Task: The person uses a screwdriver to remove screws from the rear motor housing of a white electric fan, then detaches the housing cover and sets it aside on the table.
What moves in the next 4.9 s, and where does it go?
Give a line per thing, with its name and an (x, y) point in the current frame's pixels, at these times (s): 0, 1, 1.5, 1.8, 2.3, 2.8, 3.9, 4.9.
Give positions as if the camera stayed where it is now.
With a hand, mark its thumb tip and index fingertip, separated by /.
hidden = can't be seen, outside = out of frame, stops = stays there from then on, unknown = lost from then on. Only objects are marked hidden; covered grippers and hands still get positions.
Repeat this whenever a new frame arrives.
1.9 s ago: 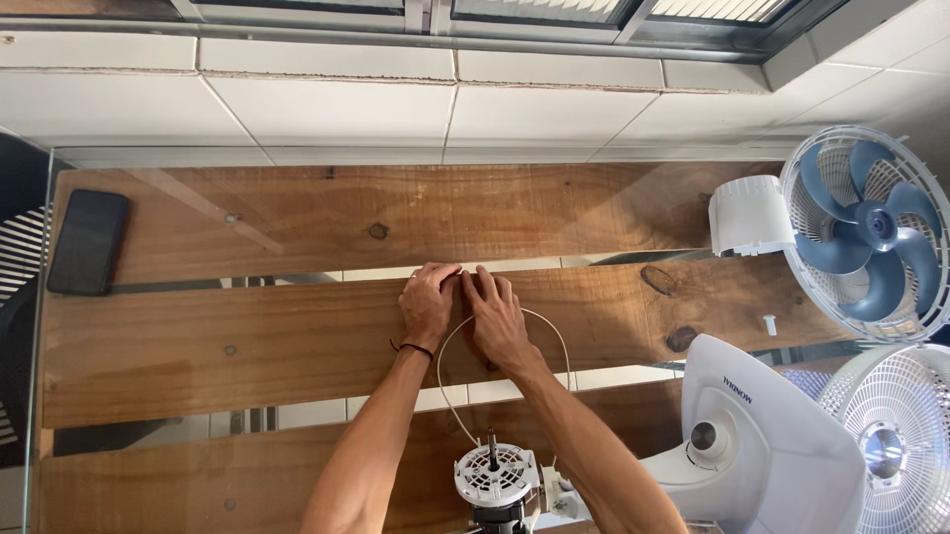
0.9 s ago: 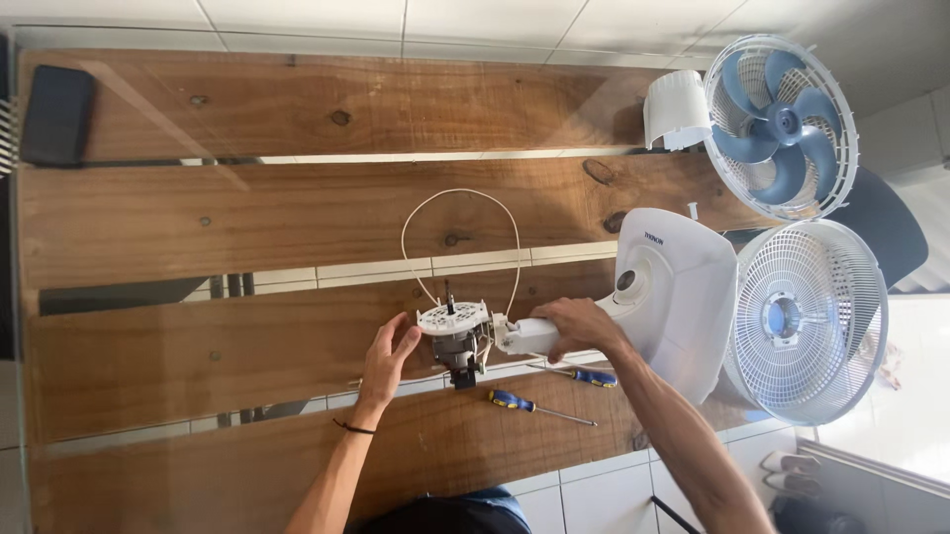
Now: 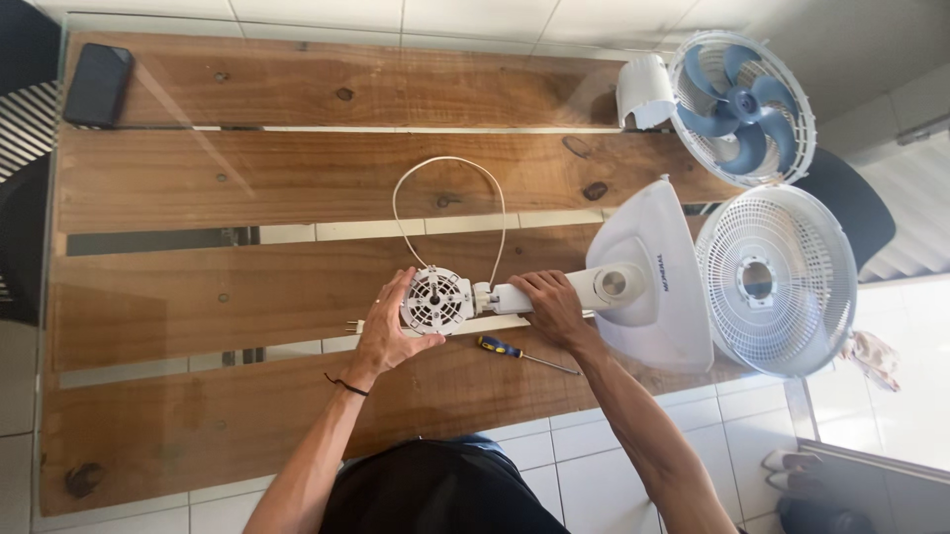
blue and yellow screwdriver: (518, 353) (514, 346) (453, 272) (452, 268) (449, 269) (420, 285) (412, 275) (418, 268)
left hand: (444, 345)/(412, 269) (452, 346)/(422, 268) (457, 342)/(430, 288) (457, 340)/(432, 288) (458, 340)/(433, 288) (450, 343)/(417, 277) (453, 341)/(416, 275) (447, 336)/(410, 264)
right hand: (522, 310)/(512, 279) (508, 362)/(511, 337) (445, 283)/(456, 239) (447, 275)/(458, 233) (447, 275)/(455, 231) (407, 296)/(401, 260) (415, 278)/(394, 249) (399, 283)/(396, 245)

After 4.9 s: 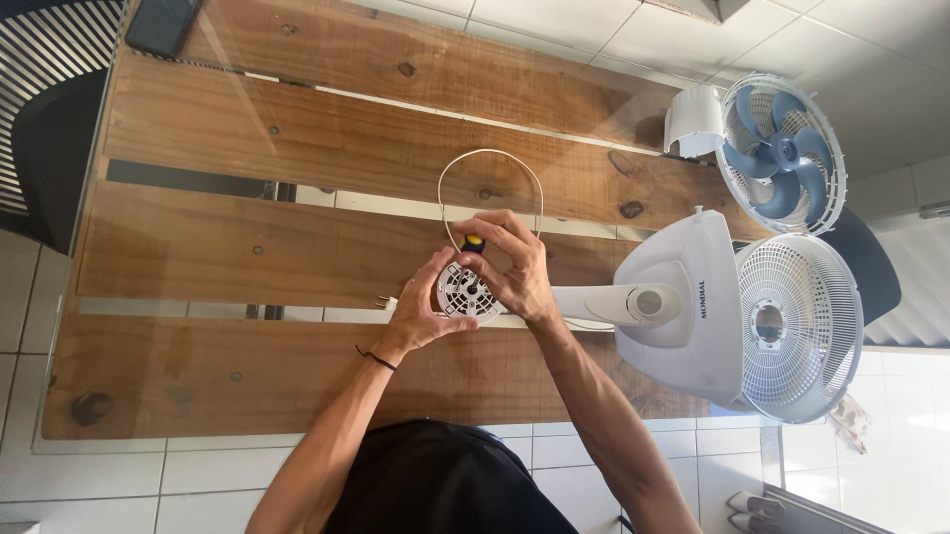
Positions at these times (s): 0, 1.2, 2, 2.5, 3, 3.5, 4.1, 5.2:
left hand: (476, 325)/(449, 249) (467, 281)/(457, 268) (465, 279)/(460, 267) (457, 280)/(455, 265) (463, 284)/(458, 271) (458, 280)/(455, 268) (456, 281)/(457, 269) (442, 285)/(441, 273)
right hand: (456, 263)/(459, 225) (457, 272)/(464, 238) (457, 275)/(459, 244) (456, 278)/(455, 252) (456, 276)/(465, 242) (449, 280)/(457, 254) (457, 269)/(451, 253) (481, 244)/(466, 209)

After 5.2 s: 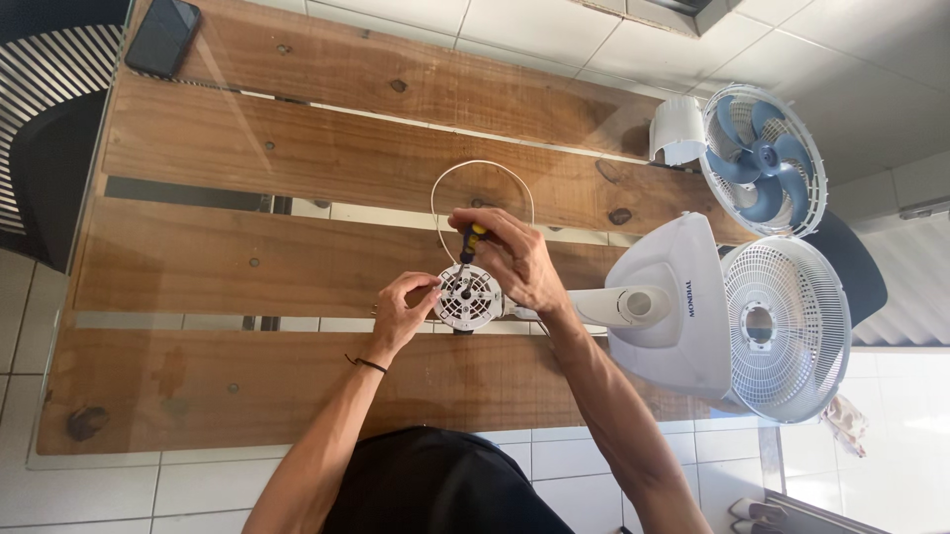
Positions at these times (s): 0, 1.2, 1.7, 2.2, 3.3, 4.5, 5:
blue and yellow screwdriver: (468, 252) (470, 260) (565, 255) (583, 240) (454, 147) (561, 317) hidden
small metal screw: hidden (453, 288) (450, 280) (435, 167) (444, 119) hidden hidden
left hand: (440, 291)/(438, 280) (456, 303)/(450, 289) (450, 282)/(446, 278) (435, 170)/(432, 162) (441, 127)/(442, 113) (436, 268)/(432, 256) (435, 281)/(431, 267)
right hand: (476, 246)/(461, 213) (468, 263)/(468, 228) (600, 259)/(617, 234) (623, 235)/(638, 225) (445, 149)/(449, 123) (570, 319)/(597, 287) outside/(871, 499)

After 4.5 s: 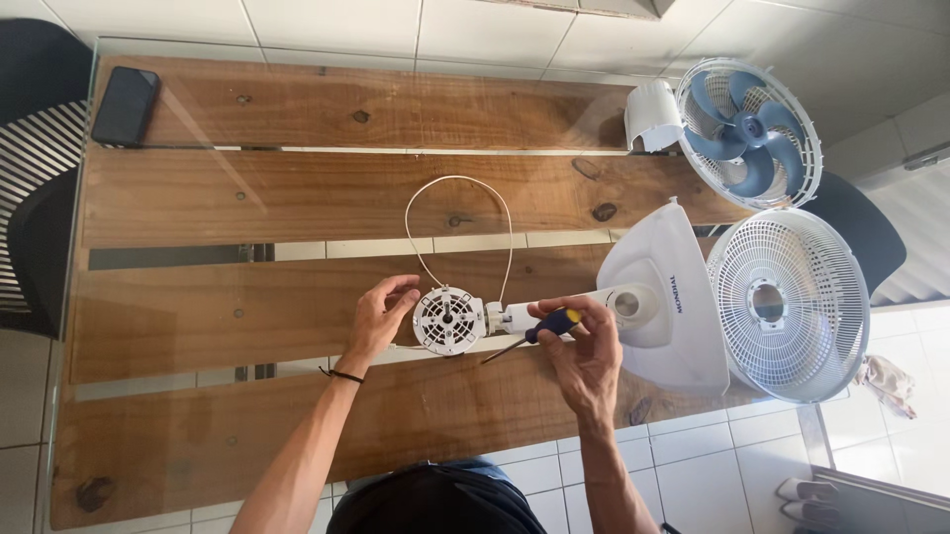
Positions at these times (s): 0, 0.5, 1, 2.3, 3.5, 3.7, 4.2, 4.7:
blue and yellow screwdriver: (536, 332) hidden hidden (564, 289) (452, 231) (460, 238) (465, 249) (465, 250)
left hand: (418, 293)/(414, 279) (420, 305)/(416, 290) (421, 301)/(418, 287) (420, 275)/(425, 253) (435, 288)/(436, 274) (439, 313)/(432, 277) (460, 364)/(426, 278) (462, 363)/(430, 286)
right hand: (545, 333)/(567, 298) outside/(854, 494) (784, 518)/(785, 489) (568, 295)/(594, 280) (437, 244)/(440, 191) (447, 248)/(453, 193) (456, 255)/(459, 201) (459, 254)/(463, 203)

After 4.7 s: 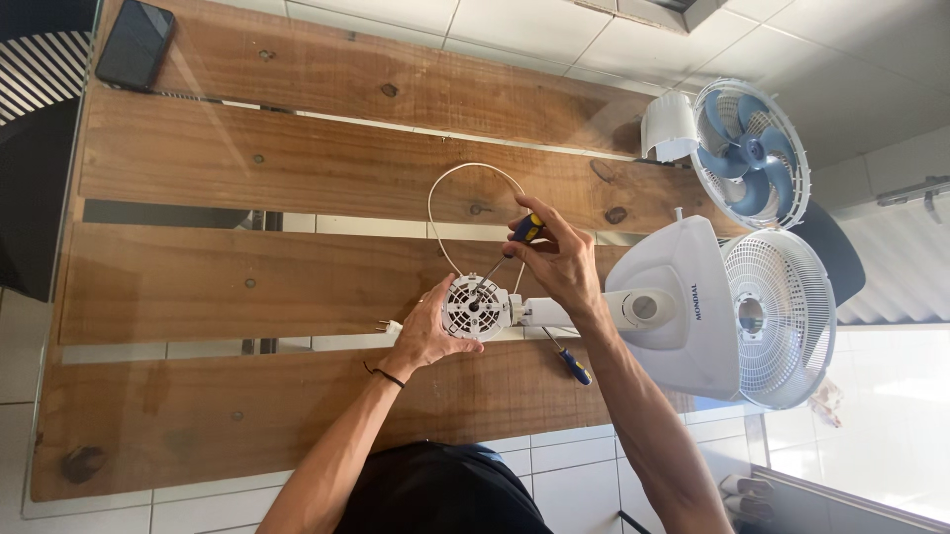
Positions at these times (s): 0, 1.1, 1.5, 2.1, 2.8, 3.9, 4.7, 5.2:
blue and yellow screwdriver: (515, 243) (496, 252) (497, 259) stops
right hand: (507, 247)/(519, 196) (488, 251)/(497, 210) (489, 261)/(499, 231) (514, 254)/(505, 227) (505, 253)/(508, 232) (504, 249)/(507, 225) (536, 243)/(513, 236) (525, 241)/(504, 230)

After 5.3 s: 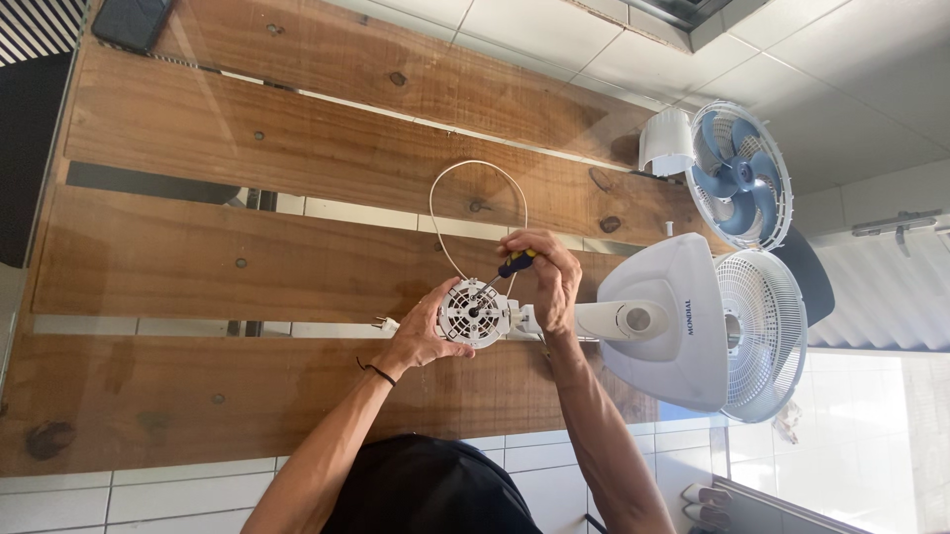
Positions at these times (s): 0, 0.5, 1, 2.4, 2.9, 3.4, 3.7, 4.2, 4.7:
right hand: (540, 256)/(514, 244) (551, 253)/(522, 250) (536, 268)/(514, 248) (532, 250)/(503, 260) (539, 255)/(506, 258) (534, 258)/(517, 246) (563, 248)/(522, 267) (555, 243)/(511, 265) (537, 257)/(505, 260)

